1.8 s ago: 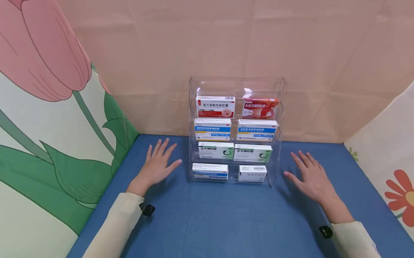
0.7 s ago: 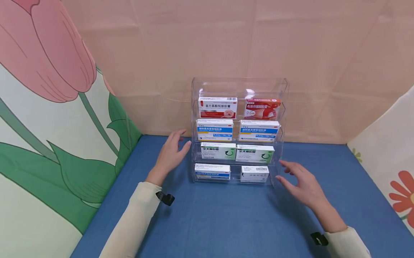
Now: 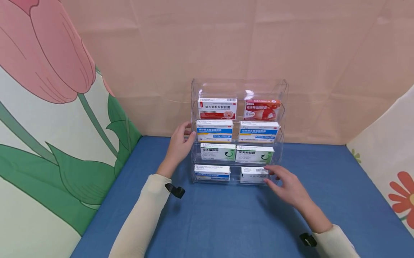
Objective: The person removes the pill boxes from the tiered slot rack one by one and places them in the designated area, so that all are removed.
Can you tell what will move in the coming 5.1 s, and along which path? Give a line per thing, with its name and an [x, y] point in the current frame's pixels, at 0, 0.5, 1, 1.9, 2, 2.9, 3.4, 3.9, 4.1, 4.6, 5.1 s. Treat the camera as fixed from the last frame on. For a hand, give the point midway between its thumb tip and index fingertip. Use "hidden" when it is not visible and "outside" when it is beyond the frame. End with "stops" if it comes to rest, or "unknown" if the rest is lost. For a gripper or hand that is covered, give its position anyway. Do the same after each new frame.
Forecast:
small white pill box: [254, 175] [254, 175] [253, 175] [256, 173] [257, 171] [272, 173] [284, 180] [295, 182] [300, 182] [305, 181] [301, 179]
left hand: [191, 127] [191, 119] stops
right hand: [262, 174] [259, 175] [258, 173] [260, 169] [261, 168] [277, 169] [289, 174] [300, 174] [305, 174] [309, 173] [304, 171]

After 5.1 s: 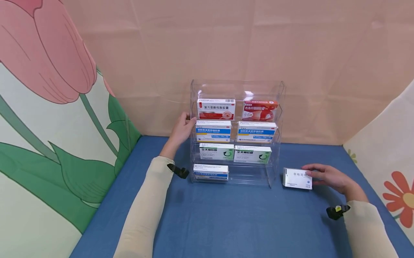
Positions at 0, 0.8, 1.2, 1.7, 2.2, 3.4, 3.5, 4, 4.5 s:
right hand: [301, 171] [301, 166] [303, 164] [297, 167] [279, 168] [241, 168] [239, 169] [233, 169] [228, 169]

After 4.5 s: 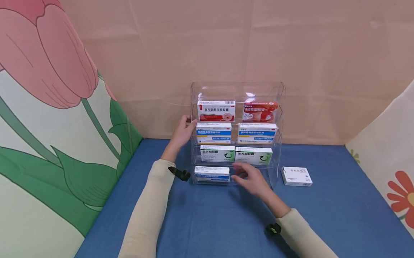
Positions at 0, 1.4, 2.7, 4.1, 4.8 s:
blue and white pill box: [212, 175] [214, 174] [248, 173] [308, 193] [330, 188]
right hand: [229, 171] [224, 170] [260, 166] [320, 182] [342, 180]

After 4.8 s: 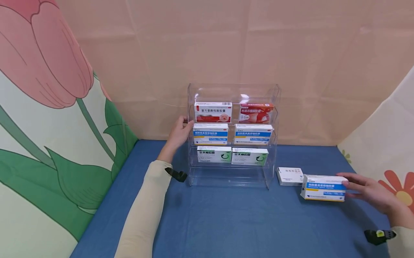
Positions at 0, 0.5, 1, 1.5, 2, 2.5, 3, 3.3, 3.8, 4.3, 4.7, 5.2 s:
blue and white pill box: [324, 188] [330, 186] [331, 183] [329, 181] [326, 179] stops
right hand: [335, 179] [340, 177] [344, 173] [342, 171] [338, 164] [319, 158] [304, 154] [296, 153] [283, 150] [273, 149] [266, 150] [258, 150]

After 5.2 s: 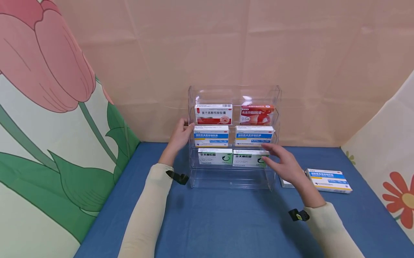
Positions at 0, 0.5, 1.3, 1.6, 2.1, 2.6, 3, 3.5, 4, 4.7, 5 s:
green and white pill box: [251, 158] [251, 158] [249, 160] [250, 156] [254, 151] [256, 158] [264, 170] [274, 181] [285, 188] [303, 203] [304, 206]
right hand: [259, 152] [249, 154] [248, 156] [250, 152] [259, 149] [265, 157] [270, 168] [280, 177] [291, 183] [304, 195] [306, 197]

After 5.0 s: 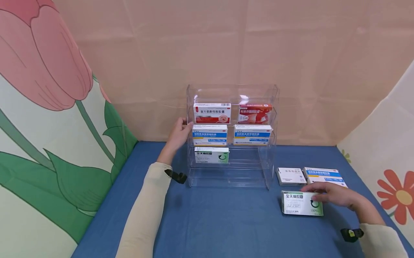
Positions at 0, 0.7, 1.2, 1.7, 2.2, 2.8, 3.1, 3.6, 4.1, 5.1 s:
right hand: [303, 195] [303, 191] [290, 183] [273, 171] [257, 163] [239, 155] [234, 154] [228, 152] [223, 151] [220, 155]

